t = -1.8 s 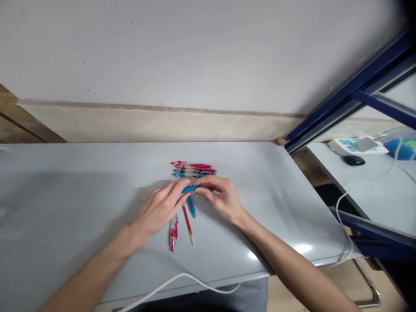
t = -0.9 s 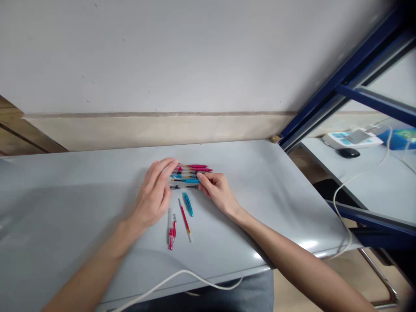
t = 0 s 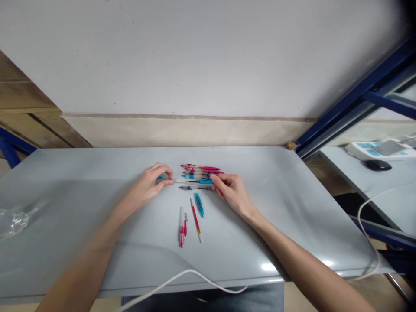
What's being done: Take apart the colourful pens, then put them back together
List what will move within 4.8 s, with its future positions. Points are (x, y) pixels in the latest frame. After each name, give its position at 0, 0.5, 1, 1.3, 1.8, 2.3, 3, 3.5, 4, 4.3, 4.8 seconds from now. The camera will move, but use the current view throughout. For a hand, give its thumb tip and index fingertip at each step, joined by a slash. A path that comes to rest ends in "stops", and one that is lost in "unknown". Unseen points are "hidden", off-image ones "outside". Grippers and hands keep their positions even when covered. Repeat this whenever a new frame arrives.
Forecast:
blue pen grip section: (205, 182) (202, 185) (200, 186) (202, 191) (205, 189) (203, 184) (215, 193) (214, 190) (213, 190) (209, 189) hidden
clear pen barrel with blue clip: (165, 179) (180, 189) (183, 190) (185, 191) (187, 188) (186, 188) (189, 190) (187, 186) stops
left hand: (172, 179)/(172, 180) (190, 190)/(186, 189) (195, 192)/(196, 187) (192, 191)/(193, 191) (190, 187)/(192, 188) (193, 190)/(194, 187) (193, 193)/(193, 191) (188, 187)/(190, 185) (185, 184)/(188, 176) (186, 186)/(190, 177) (182, 199)/(174, 208)
right hand: (211, 174)/(216, 192) (204, 186)/(204, 186) (206, 184)/(209, 193) (204, 185)/(211, 201) (210, 178)/(215, 197) (208, 178)/(212, 190) (221, 194)/(235, 201) (217, 192)/(228, 196) (212, 193)/(221, 197) (213, 192)/(219, 198) (195, 204)/(202, 208)

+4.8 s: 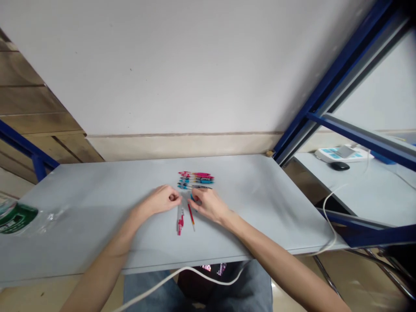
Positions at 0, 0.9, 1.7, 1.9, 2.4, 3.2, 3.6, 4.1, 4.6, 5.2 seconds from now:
clear pen barrel with pink clip: (180, 221) (173, 196) (182, 195) (181, 193) (179, 187) (174, 188) (170, 188) (170, 189) (171, 193) (167, 194)
red ink refill: (191, 215) (193, 207) (195, 182) (190, 184) (185, 184) hidden hidden hidden hidden hidden
small metal spring: hidden (183, 213) (183, 213) (183, 213) (183, 213) (183, 213) (186, 201) (189, 187) hidden hidden
left hand: (180, 199)/(174, 206) (174, 194)/(175, 194) (186, 194)/(188, 192) (186, 190)/(188, 187) (183, 186)/(187, 186) (179, 183)/(181, 186) (181, 186)/(185, 189) (183, 187)/(187, 189) (191, 192)/(187, 196) (188, 193)/(192, 193)
right hand: (190, 202)/(196, 204) (189, 205)/(192, 205) (201, 174)/(204, 176) (193, 179)/(195, 180) (190, 179)/(194, 185) (181, 202)/(185, 200) (185, 205)/(184, 209) (192, 185)/(191, 187) (186, 186)/(194, 195) (193, 201)/(196, 201)

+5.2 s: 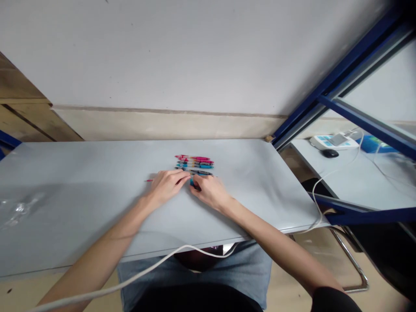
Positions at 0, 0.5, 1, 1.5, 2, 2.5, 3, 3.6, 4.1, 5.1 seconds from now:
clear pen barrel with pink clip: (164, 179) (164, 177) (164, 175) (162, 176) (165, 176) (173, 180) (160, 174) (157, 175) (164, 175) (178, 179)
blue pen grip section: (192, 183) (198, 169) (197, 169) (196, 169) (196, 170) (194, 177) stops
left hand: (187, 177)/(190, 177) (186, 176)/(188, 176) (186, 174)/(188, 174) (185, 174)/(187, 173) (186, 175)/(188, 175) (190, 182)/(201, 164) (186, 174)/(189, 155) (166, 176)/(162, 172) (175, 176)/(171, 177) (190, 177)/(191, 176)
right hand: (192, 185)/(195, 186) (198, 174)/(201, 176) (197, 169)/(195, 167) (196, 170)/(195, 167) (196, 170)/(195, 168) (190, 177)/(188, 179) (196, 168)/(204, 179) (197, 167)/(205, 178) (195, 169)/(201, 180) (193, 172)/(194, 176)

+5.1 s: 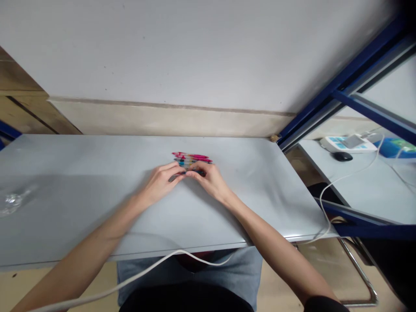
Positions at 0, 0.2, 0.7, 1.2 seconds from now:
clear pen barrel with pink clip: (173, 177) (173, 177) (172, 174) (180, 182)
blue pen grip section: (188, 173) (188, 174) (189, 172) (200, 182)
right hand: (188, 171)/(189, 175) (189, 171)/(192, 178) (192, 166)/(200, 180) (208, 155)/(216, 167)

